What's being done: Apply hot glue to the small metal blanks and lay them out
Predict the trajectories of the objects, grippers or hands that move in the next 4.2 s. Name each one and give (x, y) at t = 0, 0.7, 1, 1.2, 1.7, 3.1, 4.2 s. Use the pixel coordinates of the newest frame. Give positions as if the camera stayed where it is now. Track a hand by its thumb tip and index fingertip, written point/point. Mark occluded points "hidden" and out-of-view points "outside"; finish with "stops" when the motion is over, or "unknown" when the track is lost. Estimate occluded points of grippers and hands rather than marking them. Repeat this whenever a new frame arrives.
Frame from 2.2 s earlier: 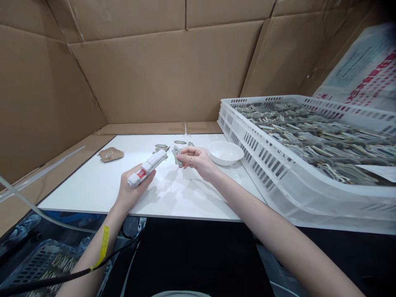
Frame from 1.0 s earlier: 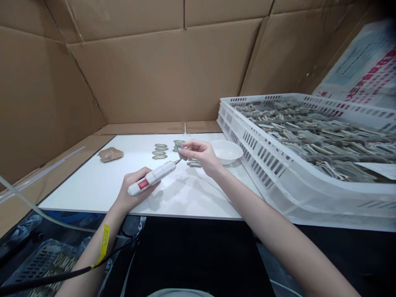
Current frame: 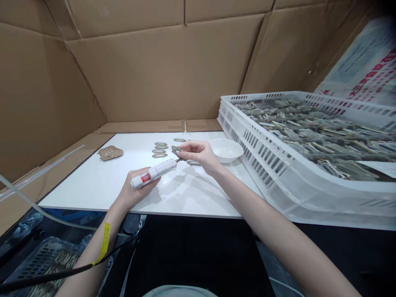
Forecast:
white hot glue gun: (154, 174) (153, 174) (153, 174) (153, 173) (150, 173) (155, 169) (141, 161)
small oval metal blank: (177, 152) (177, 151) (177, 151) (177, 150) (179, 149) (195, 134) (174, 155)
left hand: (159, 179)/(151, 185) (159, 178)/(151, 184) (159, 178)/(150, 184) (159, 178)/(150, 184) (158, 177)/(148, 184) (155, 175)/(147, 181) (146, 167)/(140, 175)
right hand: (177, 154)/(178, 151) (178, 153)/(179, 151) (178, 152)/(179, 151) (178, 152)/(179, 150) (179, 151)/(181, 148) (195, 135)/(197, 132) (176, 156)/(176, 156)

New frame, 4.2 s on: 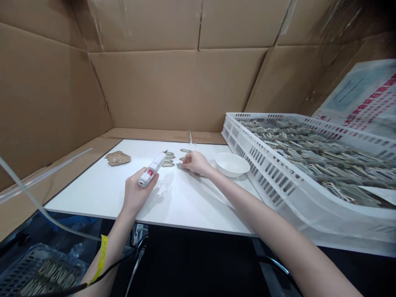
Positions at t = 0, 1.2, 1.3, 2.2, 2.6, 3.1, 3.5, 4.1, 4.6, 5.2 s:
white hot glue gun: (152, 169) (166, 182) (165, 180) stops
small oval metal blank: (168, 164) (186, 164) stops
left hand: (157, 175)/(150, 183) (165, 186)/(161, 191) (164, 186)/(161, 190) (165, 183)/(155, 190) (165, 183)/(156, 191) (166, 183)/(156, 190) (165, 183)/(157, 190) stops

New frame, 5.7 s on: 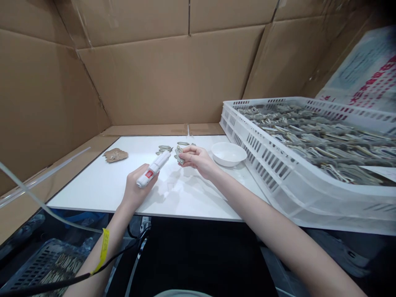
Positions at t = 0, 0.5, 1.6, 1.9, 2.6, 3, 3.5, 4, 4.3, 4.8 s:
white hot glue gun: (154, 168) (152, 168) (159, 176) stops
small oval metal blank: (179, 155) (181, 153) (186, 145) (183, 148) stops
right hand: (177, 154)/(183, 153) (180, 153)/(183, 152) (186, 144)/(187, 141) (184, 148)/(184, 145) (180, 153)/(181, 149) stops

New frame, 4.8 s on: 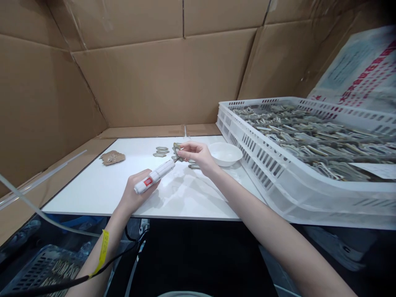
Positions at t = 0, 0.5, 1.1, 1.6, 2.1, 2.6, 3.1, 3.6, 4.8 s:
white hot glue gun: (155, 177) (155, 177) (157, 175) (154, 173) (148, 168) (144, 166) (145, 166) (145, 166) (140, 166)
small oval metal blank: (178, 151) (180, 150) (186, 142) (187, 141) (185, 143) (175, 161) (175, 166) (177, 163) hidden
left hand: (159, 180)/(150, 187) (159, 181)/(150, 188) (158, 180)/(149, 187) (157, 177)/(146, 185) (153, 173)/(144, 183) (150, 172)/(144, 180) (150, 172)/(144, 180) (150, 171)/(143, 181) (147, 169)/(142, 179)
right hand: (177, 153)/(179, 149) (179, 150)/(181, 147) (185, 142)/(188, 139) (187, 141)/(188, 137) (185, 143)/(186, 140) (176, 163)/(176, 158) (175, 168)/(175, 167) (184, 147)/(180, 146) (160, 160)/(161, 156)

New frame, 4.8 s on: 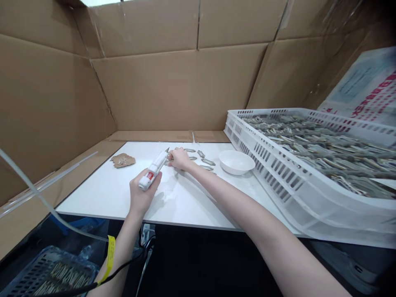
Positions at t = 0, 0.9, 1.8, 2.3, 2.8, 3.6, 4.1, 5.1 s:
white hot glue gun: (153, 171) (167, 179) stops
small oval metal blank: (170, 160) (195, 162) stops
left hand: (160, 174)/(155, 184) (172, 184)/(163, 191) (172, 183)/(163, 191) (171, 183)/(161, 191) (169, 183)/(161, 190) (167, 183)/(161, 191) stops
right hand: (169, 164)/(170, 161) (191, 162)/(193, 160) stops

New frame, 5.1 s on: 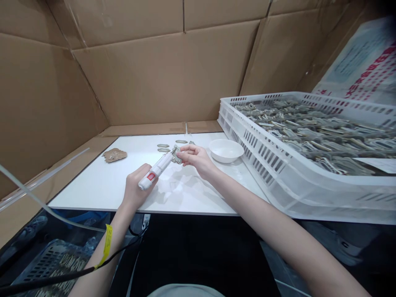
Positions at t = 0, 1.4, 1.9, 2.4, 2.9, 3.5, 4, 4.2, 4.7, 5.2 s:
white hot glue gun: (155, 171) (147, 167) (151, 168) (154, 172) (157, 175) stops
small oval metal blank: (176, 153) (183, 147) (186, 145) (187, 144) (187, 143) (182, 148) (180, 150) stops
right hand: (176, 153)/(181, 152) (183, 148)/(185, 145) (186, 144)/(187, 142) (187, 143)/(189, 140) (187, 143)/(189, 140) (182, 149)/(185, 146) (179, 152)/(182, 147) stops

